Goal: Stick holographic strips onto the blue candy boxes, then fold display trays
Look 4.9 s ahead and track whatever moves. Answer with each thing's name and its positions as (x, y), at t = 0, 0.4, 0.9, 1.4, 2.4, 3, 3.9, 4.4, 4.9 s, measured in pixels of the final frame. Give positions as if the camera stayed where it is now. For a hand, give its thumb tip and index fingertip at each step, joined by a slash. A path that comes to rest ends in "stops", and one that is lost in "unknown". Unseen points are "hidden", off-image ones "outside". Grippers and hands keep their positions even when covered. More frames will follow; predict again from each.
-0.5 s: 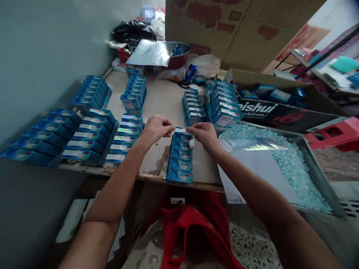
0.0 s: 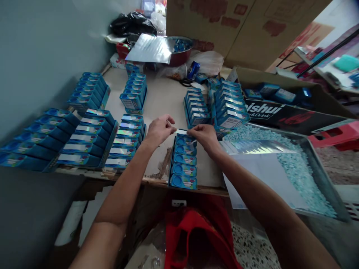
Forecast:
holographic strip: (194, 143) (194, 144) (195, 143) (194, 141) (193, 133) (188, 134) (182, 139) stops
left hand: (175, 131)/(173, 126) (175, 131)/(173, 126) (174, 131)/(173, 127) (180, 132)/(174, 135) (193, 135)/(191, 135) (183, 126)/(179, 128) (178, 135)/(170, 131) (177, 136)/(170, 132) (177, 139)/(168, 140)
right hand: (188, 132)/(189, 134) (188, 132)/(189, 135) (188, 132)/(190, 135) (187, 133)/(193, 134) (195, 112)/(199, 123) (195, 136)/(195, 125) (187, 140)/(187, 131) (187, 141)/(187, 130) (186, 142)/(194, 135)

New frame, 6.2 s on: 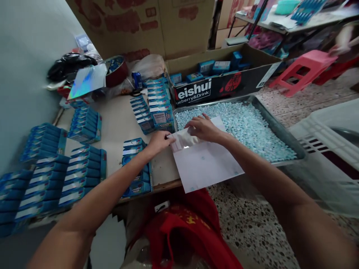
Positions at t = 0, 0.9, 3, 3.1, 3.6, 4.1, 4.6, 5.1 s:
holographic strip: hidden hidden hidden hidden (133, 168) (122, 168) (120, 176) (122, 177)
left hand: (178, 141)/(174, 141) (175, 138)/(176, 142) (125, 167)/(124, 174) (124, 167)/(122, 173) (144, 173)/(134, 168) (120, 170)/(123, 166) (118, 175)/(117, 168) (118, 177)/(118, 174)
right hand: (192, 132)/(185, 130) (189, 156)/(186, 159) unknown

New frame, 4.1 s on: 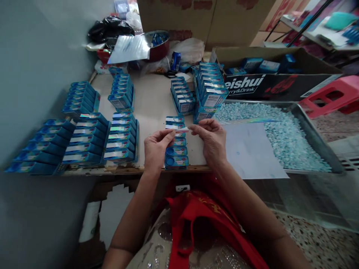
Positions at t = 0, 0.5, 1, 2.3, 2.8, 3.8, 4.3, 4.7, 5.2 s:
white sheet of holographic strips: (250, 149) (250, 149) (250, 149) (250, 149) (251, 147) (236, 147) stops
holographic strip: (181, 130) (169, 140) (168, 142) hidden hidden (172, 142) stops
holographic strip: hidden hidden hidden hidden hidden (238, 119) (218, 137) (174, 145) (170, 152)
holographic strip: hidden hidden hidden hidden hidden (266, 149) (239, 160) (196, 165) (183, 172)
left hand: (178, 132)/(174, 131) (166, 139)/(162, 133) (164, 141)/(160, 139) (225, 127)/(222, 121) (227, 120)/(225, 122) (231, 111)/(227, 115) (216, 136)/(204, 139) (172, 146)/(166, 146) (163, 152)/(159, 153)
right hand: (191, 125)/(201, 124) (179, 137)/(184, 139) (178, 140)/(181, 141) (243, 137)/(237, 133) (243, 123)/(237, 118) (253, 127)/(250, 133) (228, 135)/(228, 139) (184, 144)/(187, 150) (178, 150)/(182, 156)

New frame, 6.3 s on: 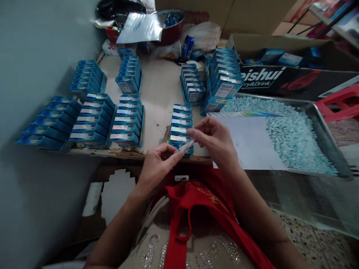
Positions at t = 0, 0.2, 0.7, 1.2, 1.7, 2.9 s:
tray of blue candy boxes: (181, 129) (181, 129) (181, 129) (181, 129) (181, 129) (171, 97)
holographic strip: (182, 107) (182, 107) (182, 107) (182, 107) (182, 107) (172, 70)
holographic strip: (181, 114) (181, 114) (181, 114) (181, 114) (181, 114) (172, 79)
holographic strip: (180, 121) (180, 121) (180, 121) (180, 121) (180, 121) (172, 87)
holographic strip: (179, 129) (179, 129) (179, 129) (179, 129) (179, 129) (173, 93)
holographic strip: (178, 138) (178, 138) (178, 138) (178, 138) (178, 138) (171, 103)
holographic strip: (187, 146) (181, 155) (175, 148) (177, 149) (177, 149) (170, 113)
left hand: (186, 152)/(180, 158) (177, 156)/(173, 163) (171, 148)/(165, 154) (172, 147)/(164, 151) (161, 143)/(156, 148) (180, 123)/(169, 111)
right hand: (186, 130)/(198, 133) (189, 150)/(197, 146) (184, 145)/(189, 147) (187, 143)/(188, 141) (187, 148)/(181, 142) (182, 99)/(183, 81)

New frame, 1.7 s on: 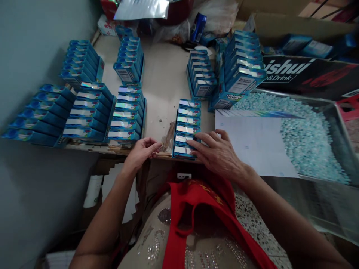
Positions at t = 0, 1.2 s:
tray of blue candy boxes: (187, 129) (182, 86)
holographic strip: (189, 102) (181, 54)
holographic strip: (188, 111) (181, 66)
holographic strip: (187, 120) (181, 76)
holographic strip: (186, 129) (183, 84)
holographic strip: (183, 139) (178, 98)
holographic strip: (182, 150) (176, 110)
left hand: (165, 143)/(158, 147) (186, 120)/(174, 106)
right hand: (193, 151)/(187, 143) (193, 94)/(194, 71)

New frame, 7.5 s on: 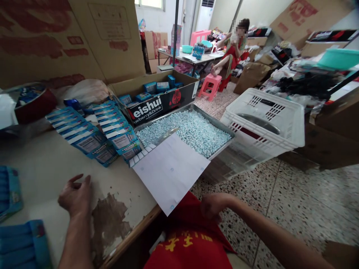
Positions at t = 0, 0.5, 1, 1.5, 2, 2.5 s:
white sheet of holographic strips: (171, 170) (171, 170) (171, 170) (171, 170) (169, 173) (168, 180)
left hand: (86, 178)/(80, 177) (87, 178)/(82, 178) (87, 179)/(81, 178) (87, 180)/(82, 180) (93, 174)/(90, 172) (143, 152)/(145, 154)
right hand: (207, 225)/(208, 225) (177, 217)/(190, 225) (194, 214)/(203, 212) (161, 147)/(155, 145) (158, 143)/(157, 144) (149, 144)/(144, 145)

